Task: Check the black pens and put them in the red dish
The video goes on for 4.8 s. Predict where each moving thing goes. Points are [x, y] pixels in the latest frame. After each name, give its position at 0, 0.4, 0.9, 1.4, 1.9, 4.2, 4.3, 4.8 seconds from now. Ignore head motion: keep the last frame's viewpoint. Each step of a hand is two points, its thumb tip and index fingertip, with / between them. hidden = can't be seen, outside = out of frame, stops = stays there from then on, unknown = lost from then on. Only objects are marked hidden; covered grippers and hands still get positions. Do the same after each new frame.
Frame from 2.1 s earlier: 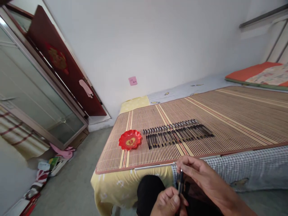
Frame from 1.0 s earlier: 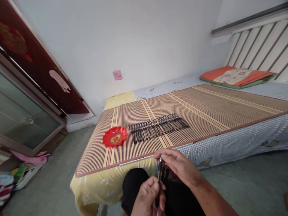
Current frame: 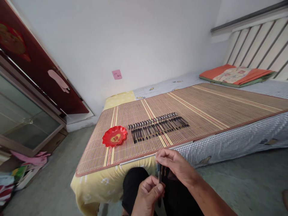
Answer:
black pen: [160, 181] [160, 183] [161, 183] [161, 183] [159, 179] [128, 129] [130, 141] [141, 165]
clear and black pen cap: [130, 127] [130, 127] [130, 127] [130, 127] [130, 127] [138, 137] [142, 151] [155, 172]
left hand: [163, 185]/[160, 190] [163, 186]/[159, 191] [157, 179]/[165, 187] [162, 186]/[161, 193] [162, 186]/[157, 191] [139, 130]/[136, 129] [143, 143]/[139, 141] [143, 165]/[146, 164]
right hand: [157, 158]/[158, 162] [157, 158]/[155, 163] [157, 155]/[156, 160] [156, 157]/[155, 163] [154, 157]/[152, 164] [161, 163]/[162, 171] [158, 162]/[158, 168] [152, 173]/[150, 167]

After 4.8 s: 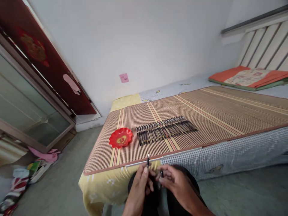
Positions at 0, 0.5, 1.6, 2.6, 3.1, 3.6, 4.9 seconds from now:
black pen: [147, 167] [159, 175] [161, 180] [132, 154] [126, 144] [122, 138] [123, 138]
clear and black pen cap: [162, 176] [167, 160] [162, 167] [131, 148] [126, 139] [122, 134] [123, 134]
left hand: [150, 168]/[152, 167] [160, 178]/[161, 180] [161, 183]/[163, 182] [137, 154]/[134, 159] unknown
right hand: [158, 177]/[156, 171] [168, 155]/[165, 153] [162, 167]/[159, 166] [165, 168]/[163, 164] [168, 171]/[164, 169] stops

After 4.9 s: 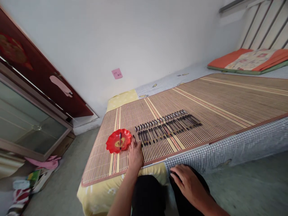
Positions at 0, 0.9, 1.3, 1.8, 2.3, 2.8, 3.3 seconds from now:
black pen: [135, 143] [135, 143] [135, 142] [134, 142] [134, 143] [133, 149] [131, 156]
left hand: [137, 149]/[140, 141] [138, 149]/[140, 143] [138, 150]/[140, 142] [139, 149]/[140, 143] [138, 147]/[136, 146] [135, 152]/[132, 155] [132, 161]/[132, 163]

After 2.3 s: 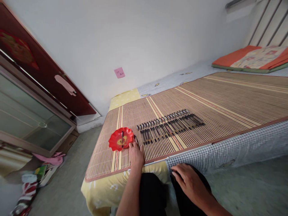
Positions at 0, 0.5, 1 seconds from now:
black pen: [136, 141] [134, 147] [132, 153]
left hand: [139, 146]/[138, 144] [136, 150]/[133, 153] [134, 158]/[133, 161]

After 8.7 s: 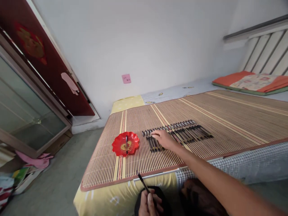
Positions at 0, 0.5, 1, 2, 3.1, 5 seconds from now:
black pen: hidden hidden [147, 182] [174, 197] [165, 197] [123, 143]
clear and black pen cap: [144, 134] [145, 134] [146, 135] [189, 178] [164, 178] [123, 137]
right hand: [153, 136]/[149, 136] [138, 133]/[139, 130] [148, 135]/[146, 134] [187, 172]/[178, 166] [175, 176]/[168, 176] [178, 164]/[174, 166]

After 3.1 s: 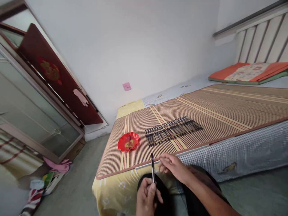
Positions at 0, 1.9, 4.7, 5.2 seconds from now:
black pen: [153, 171] [126, 142] hidden [128, 141]
clear and black pen cap: [153, 159] [126, 136] hidden [129, 137]
left hand: [153, 181]/[155, 185] [127, 140]/[125, 142] unknown
right hand: [159, 156]/[158, 159] [168, 152]/[166, 154] stops

